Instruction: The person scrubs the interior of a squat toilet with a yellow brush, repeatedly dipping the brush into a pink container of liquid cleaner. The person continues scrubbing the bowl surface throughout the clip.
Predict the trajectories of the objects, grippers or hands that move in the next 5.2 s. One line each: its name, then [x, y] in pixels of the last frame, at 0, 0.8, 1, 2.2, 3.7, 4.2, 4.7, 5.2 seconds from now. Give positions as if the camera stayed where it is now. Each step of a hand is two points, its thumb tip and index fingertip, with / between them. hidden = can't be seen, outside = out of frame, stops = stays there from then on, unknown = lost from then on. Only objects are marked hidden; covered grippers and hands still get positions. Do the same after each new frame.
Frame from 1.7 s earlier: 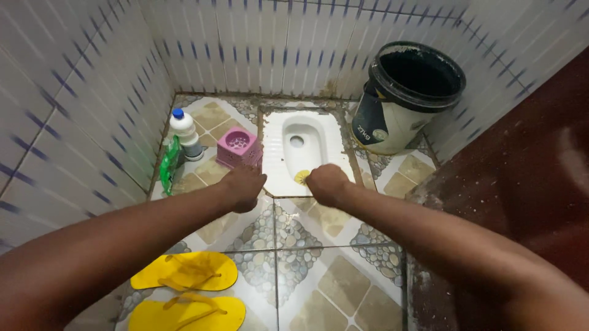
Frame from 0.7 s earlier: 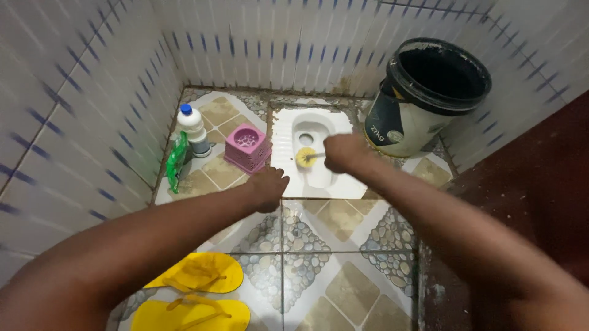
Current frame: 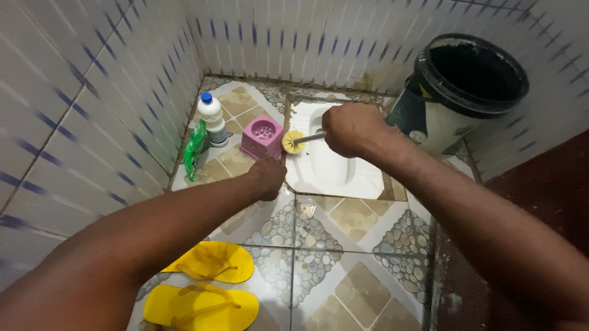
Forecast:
yellow toilet brush with pink handle: [308, 138] [314, 150] [319, 152] [313, 150] [309, 160] [314, 164] [313, 160] [307, 165]
left hand: [271, 187]/[275, 175] [305, 174]/[304, 137] [324, 169]/[321, 145] [325, 155]/[323, 140] [316, 189]/[317, 171] [312, 176]/[319, 155] [313, 173]/[314, 154] [301, 160]/[296, 147]
right hand: [334, 135]/[334, 134] [332, 148]/[332, 141] [323, 156]/[333, 147] [307, 156]/[313, 147] [304, 176]/[294, 172] [300, 167]/[299, 160] [298, 167]/[291, 162] [303, 172]/[306, 171]

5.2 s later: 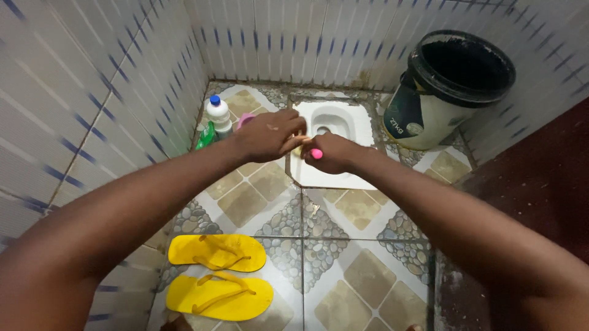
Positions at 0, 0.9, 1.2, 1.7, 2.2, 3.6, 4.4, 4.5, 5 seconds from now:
yellow toilet brush with pink handle: [309, 152] [315, 165] [319, 150] [323, 126] [351, 152] [333, 161] [336, 165] [333, 162] [334, 160]
left hand: [304, 145]/[299, 135] [262, 163]/[266, 145] [265, 168]/[266, 153] [272, 162]/[274, 151] [271, 174]/[272, 159] [275, 175]/[274, 161] [276, 176]/[276, 163] [275, 174]/[276, 160] [279, 170]/[281, 152]
right hand: [306, 158]/[309, 158] [322, 174]/[310, 178] [329, 158]/[331, 164] [343, 144]/[337, 132] [373, 153]/[374, 152] [349, 159]/[350, 160] [351, 161]/[353, 160] stops

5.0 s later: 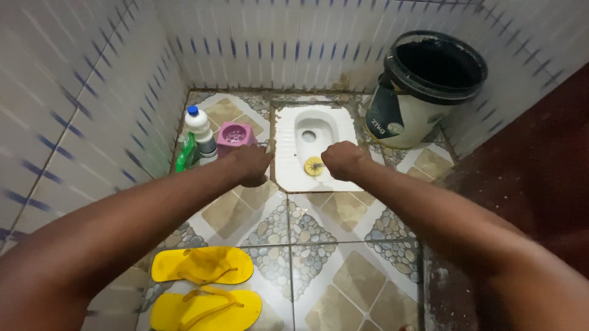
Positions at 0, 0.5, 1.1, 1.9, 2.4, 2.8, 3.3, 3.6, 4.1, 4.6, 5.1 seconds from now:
left hand: [263, 179]/[265, 161] [261, 179]/[263, 162] [265, 182]/[267, 165] [265, 180]/[266, 160] [273, 159]/[281, 148] [283, 143]/[294, 123] [320, 107]/[314, 96] [304, 132]/[307, 110] [297, 104]/[293, 99] [296, 111]/[295, 112] [275, 127]/[276, 128]

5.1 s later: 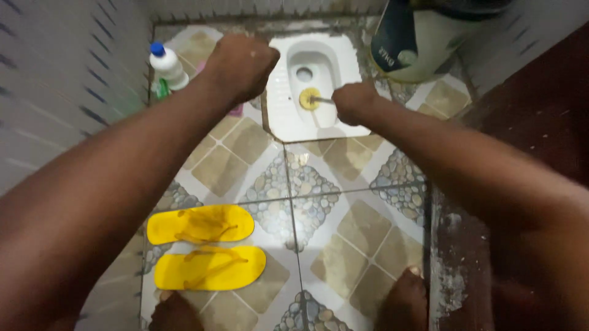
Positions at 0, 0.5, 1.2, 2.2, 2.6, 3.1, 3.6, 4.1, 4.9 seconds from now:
yellow toilet brush with pink handle: [322, 100] [317, 103] [321, 115] [322, 111] [322, 116] [315, 118] [320, 115] [310, 114] [316, 97]
left hand: [261, 67]/[262, 68] [269, 69]/[272, 70] [264, 75]/[266, 76] [265, 74]/[268, 77] [261, 78]/[262, 79] [261, 77]/[262, 80] [259, 81]/[261, 83] [257, 83]/[260, 85] [249, 83]/[252, 83]
right hand: [349, 113]/[347, 110] [339, 108]/[339, 106] [344, 107]/[342, 103] [345, 107]/[343, 103] [345, 110]/[343, 105] [333, 112]/[331, 110] [346, 109]/[342, 106] [331, 115]/[328, 112] [331, 84]/[337, 87]

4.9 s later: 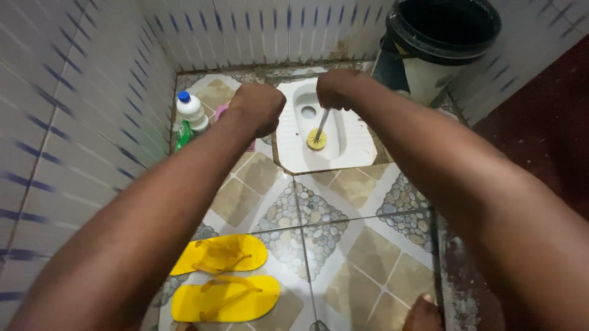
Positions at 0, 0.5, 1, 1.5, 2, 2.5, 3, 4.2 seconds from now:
left hand: [265, 114]/[267, 114] [266, 122]/[266, 121] [260, 122]/[264, 122] [269, 124]/[269, 124] stops
right hand: [335, 113]/[341, 115] [330, 72]/[329, 93] [338, 90]/[338, 116] [328, 79]/[328, 104] [332, 88]/[334, 111] [340, 94]/[341, 115] [333, 101]/[337, 120] [340, 98]/[340, 118]

